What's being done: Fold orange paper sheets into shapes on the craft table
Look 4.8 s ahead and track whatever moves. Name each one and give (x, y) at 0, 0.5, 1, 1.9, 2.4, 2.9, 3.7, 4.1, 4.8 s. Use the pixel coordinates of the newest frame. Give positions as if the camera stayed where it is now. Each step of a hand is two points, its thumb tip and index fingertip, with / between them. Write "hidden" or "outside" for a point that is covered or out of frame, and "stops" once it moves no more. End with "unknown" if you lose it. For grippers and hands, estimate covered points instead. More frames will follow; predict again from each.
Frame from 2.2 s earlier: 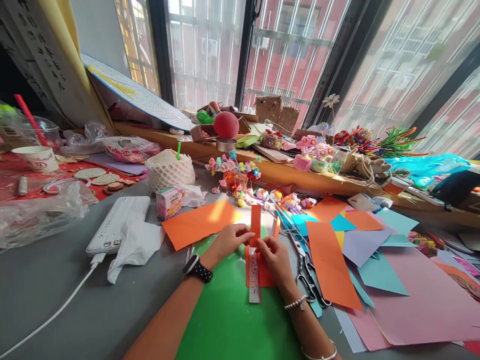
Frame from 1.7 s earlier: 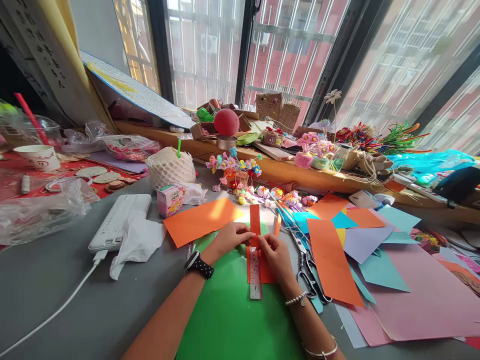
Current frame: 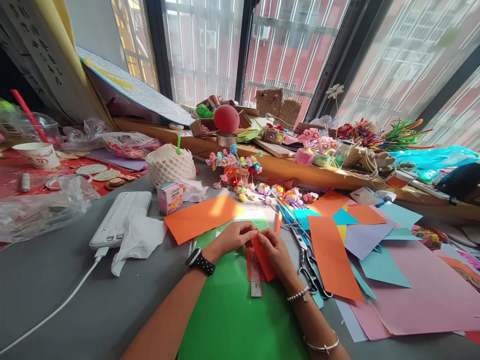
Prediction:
small folded orange paper: (262, 257) (254, 236) (251, 226) (255, 235) (259, 226) (249, 244) (250, 247) (254, 238) (257, 241)
left hand: (258, 232)/(253, 239) (250, 217)/(246, 222) (244, 212)/(241, 218) (257, 239)/(263, 227) (260, 227)/(263, 238) (260, 233)/(259, 243) (261, 234)/(254, 240) (258, 227)/(252, 233) (258, 228)/(251, 232)
right hand: (260, 236)/(258, 243) (262, 235)/(263, 242) (265, 231)/(264, 239) (262, 232)/(262, 239) (267, 229)/(262, 233) (265, 231)/(265, 239) (267, 230)/(264, 240) (259, 234)/(258, 240) (257, 235)/(256, 244)

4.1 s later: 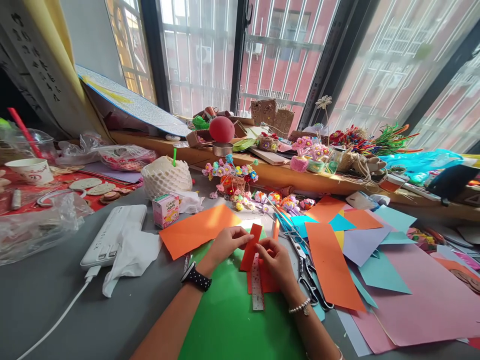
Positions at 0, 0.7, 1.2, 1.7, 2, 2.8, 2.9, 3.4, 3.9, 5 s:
small folded orange paper: (251, 247) (254, 250) (251, 239) (248, 237) (247, 236) (239, 226) (239, 227) (248, 236) (247, 238) (253, 231)
left hand: (255, 236)/(250, 242) (255, 237)/(248, 242) (250, 228)/(244, 233) (255, 237)/(254, 236) (253, 233)/(247, 239) (242, 222)/(238, 224) (243, 223)/(239, 225) (247, 225)/(244, 228) (241, 220)/(239, 226) (255, 233)/(257, 232)
right hand: (256, 243)/(256, 249) (254, 245)/(253, 253) (262, 241)/(260, 248) (261, 242)/(257, 247) (261, 242)/(258, 248) (267, 239)/(262, 245) (267, 238)/(263, 241) (260, 241)/(260, 246) (259, 243)/(258, 248) (256, 242)/(252, 248)

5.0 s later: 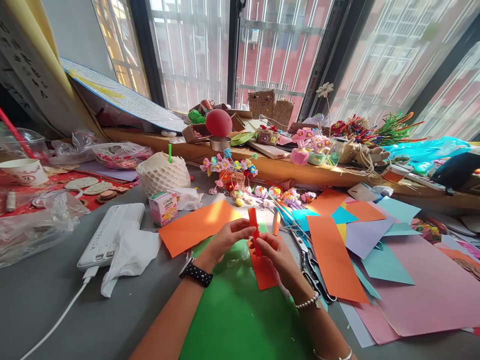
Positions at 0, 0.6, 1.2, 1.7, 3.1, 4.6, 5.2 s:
small folded orange paper: (254, 228) (257, 250) (257, 248) (251, 251) (251, 262) (248, 262) (247, 254)
left hand: (256, 230)/(258, 228) (261, 240)/(263, 237) (260, 231)/(261, 234) (256, 232)/(258, 232) (262, 244)/(261, 247) (262, 245)/(259, 251) (260, 238)/(258, 243)
right hand: (257, 240)/(253, 246) (266, 233)/(267, 228) (269, 239)/(259, 225) (267, 242)/(255, 227) (263, 238)/(260, 241) (263, 240)/(268, 253) (262, 240)/(264, 250)

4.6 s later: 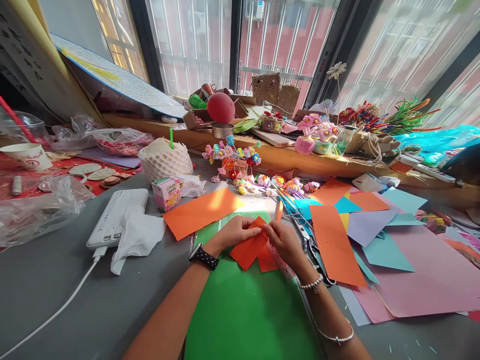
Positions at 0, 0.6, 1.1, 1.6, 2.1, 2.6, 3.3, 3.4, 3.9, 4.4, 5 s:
small folded orange paper: (250, 246) (249, 239) (249, 245) (265, 203) (260, 205) (258, 208) (265, 208) (265, 208) (261, 208) (256, 203) (255, 206)
left hand: (264, 230)/(260, 237) (262, 224)/(260, 229) (264, 230)/(259, 237) (258, 217)/(252, 208) (260, 218)/(258, 221) (259, 217)/(255, 223) (263, 222)/(258, 228) (263, 223)/(260, 228) (264, 231)/(263, 228) (264, 227)/(264, 224) (265, 226)/(262, 225)
right hand: (265, 226)/(270, 239) (264, 227)/(266, 236) (264, 227)/(266, 231) (279, 216)/(278, 221) (261, 225)/(257, 230) (272, 222)/(268, 210) (265, 223)/(262, 228) (266, 222)/(263, 228) (264, 224)/(263, 228) (266, 222)/(268, 216) (266, 221)/(262, 227)

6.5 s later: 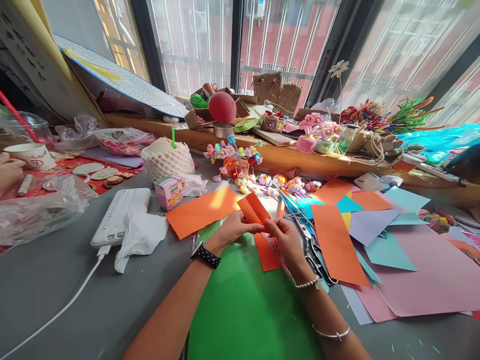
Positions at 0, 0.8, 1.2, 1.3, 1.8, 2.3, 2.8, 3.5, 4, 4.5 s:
small folded orange paper: (254, 211) (252, 208) (249, 208) (249, 208) (253, 213) (254, 214) (256, 214) (252, 208) (255, 206) (256, 224)
left hand: (267, 230)/(259, 229) (263, 221)/(259, 213) (263, 220)/(258, 219) (263, 221)/(257, 220) (265, 226)/(261, 221) (265, 228)/(262, 220) (266, 226)/(260, 213) (261, 217)/(256, 212) (256, 213)/(248, 204) (261, 219)/(262, 208)

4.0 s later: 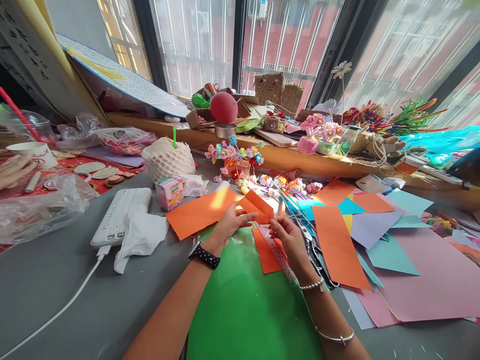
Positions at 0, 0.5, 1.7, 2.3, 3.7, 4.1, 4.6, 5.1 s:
small folded orange paper: (256, 207) (257, 225) (266, 237) (270, 238) (265, 242) (268, 244) (264, 245) (264, 246)
left hand: (257, 214)/(249, 204) (262, 220)/(263, 209) (266, 223)/(264, 217) (269, 227)/(266, 225) (264, 222)/(266, 223) (265, 223)/(267, 227) (263, 218)/(269, 230) (266, 222)/(272, 229)

